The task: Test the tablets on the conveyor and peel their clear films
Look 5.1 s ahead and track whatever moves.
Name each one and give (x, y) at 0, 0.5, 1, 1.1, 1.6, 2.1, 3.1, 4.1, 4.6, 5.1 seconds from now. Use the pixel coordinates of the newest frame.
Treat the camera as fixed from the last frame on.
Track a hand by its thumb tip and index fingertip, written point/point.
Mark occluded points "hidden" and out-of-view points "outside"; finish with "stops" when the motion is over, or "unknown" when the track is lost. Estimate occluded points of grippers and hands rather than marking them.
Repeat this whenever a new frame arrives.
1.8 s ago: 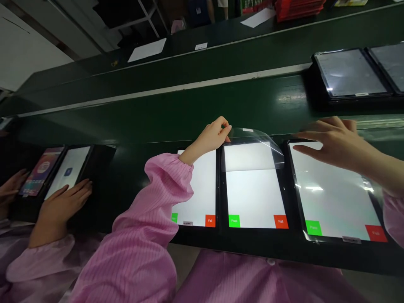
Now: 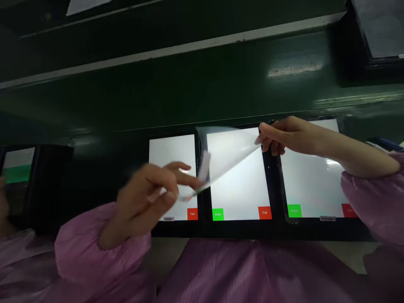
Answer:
clear protective film: (226, 156) (236, 208) (237, 225) (236, 228) (243, 225) (246, 175) stops
clear protective film: (172, 160) (172, 160) (172, 160) (172, 160) (150, 189) (172, 138) (142, 139) hidden hidden (169, 206)
left hand: (183, 188)/(177, 198) (170, 225)/(149, 203) (170, 218)/(139, 205) (160, 218)/(141, 207) (137, 193)/(136, 199) (154, 119)/(157, 129) (100, 113)/(100, 125) unknown
right hand: (253, 125)/(256, 146) (248, 236)/(246, 232) (293, 268)/(265, 248) (295, 269)/(266, 249) (292, 247)/(262, 231) (211, 148)/(209, 132) (217, 221)/(203, 213) unknown

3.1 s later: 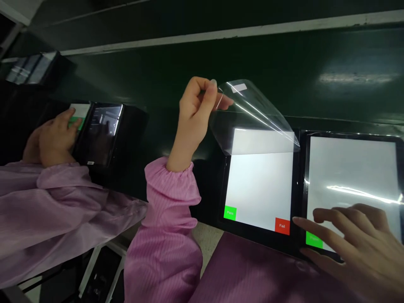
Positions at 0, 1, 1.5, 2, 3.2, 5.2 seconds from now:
clear protective film: (252, 120) hidden hidden (250, 207) (255, 178) (255, 178)

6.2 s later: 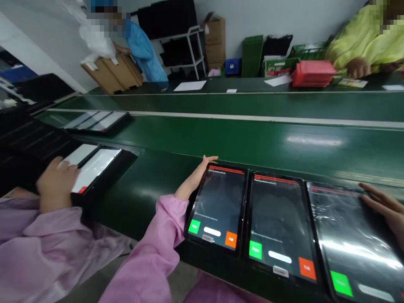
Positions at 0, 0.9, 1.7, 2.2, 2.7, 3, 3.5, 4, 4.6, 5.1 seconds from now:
left hand: (205, 151)/(218, 157) (232, 263)/(242, 249) (182, 247)/(188, 240) (228, 175)/(226, 170) (269, 200)/(268, 199) (214, 176)/(215, 173) (211, 178)/(215, 176) (210, 179)/(214, 177) (219, 190)/(228, 186) (232, 193)/(241, 190)
right hand: (355, 189)/(352, 186) outside/(400, 297) unknown

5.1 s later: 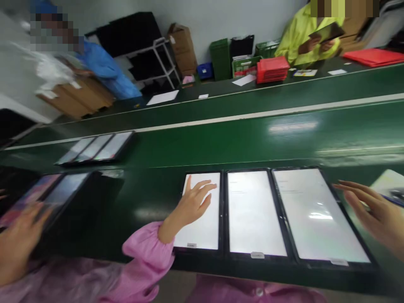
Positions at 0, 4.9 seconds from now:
right hand: (343, 197)/(327, 190) (296, 171)/(294, 169)

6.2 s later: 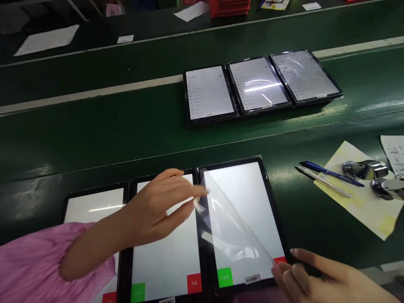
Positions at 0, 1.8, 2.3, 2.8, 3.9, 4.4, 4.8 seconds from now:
clear protective film: (232, 231) (245, 231) stops
clear protective film: (165, 248) hidden (168, 294) (118, 267) (106, 221) outside outside
clear protective film: (93, 210) (93, 210) (93, 210) (93, 210) outside outside outside

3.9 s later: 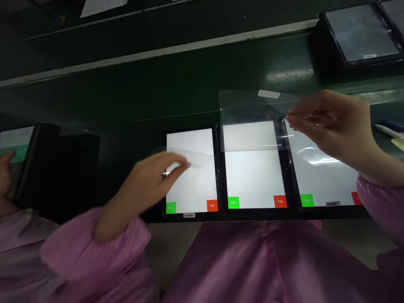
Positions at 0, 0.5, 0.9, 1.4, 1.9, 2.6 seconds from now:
clear protective film: (254, 120) (230, 163) stops
clear protective film: (191, 167) (173, 178) (158, 187) (181, 161) (197, 101) (189, 111)
right hand: (286, 120)/(293, 119) (244, 202)/(236, 213) unknown

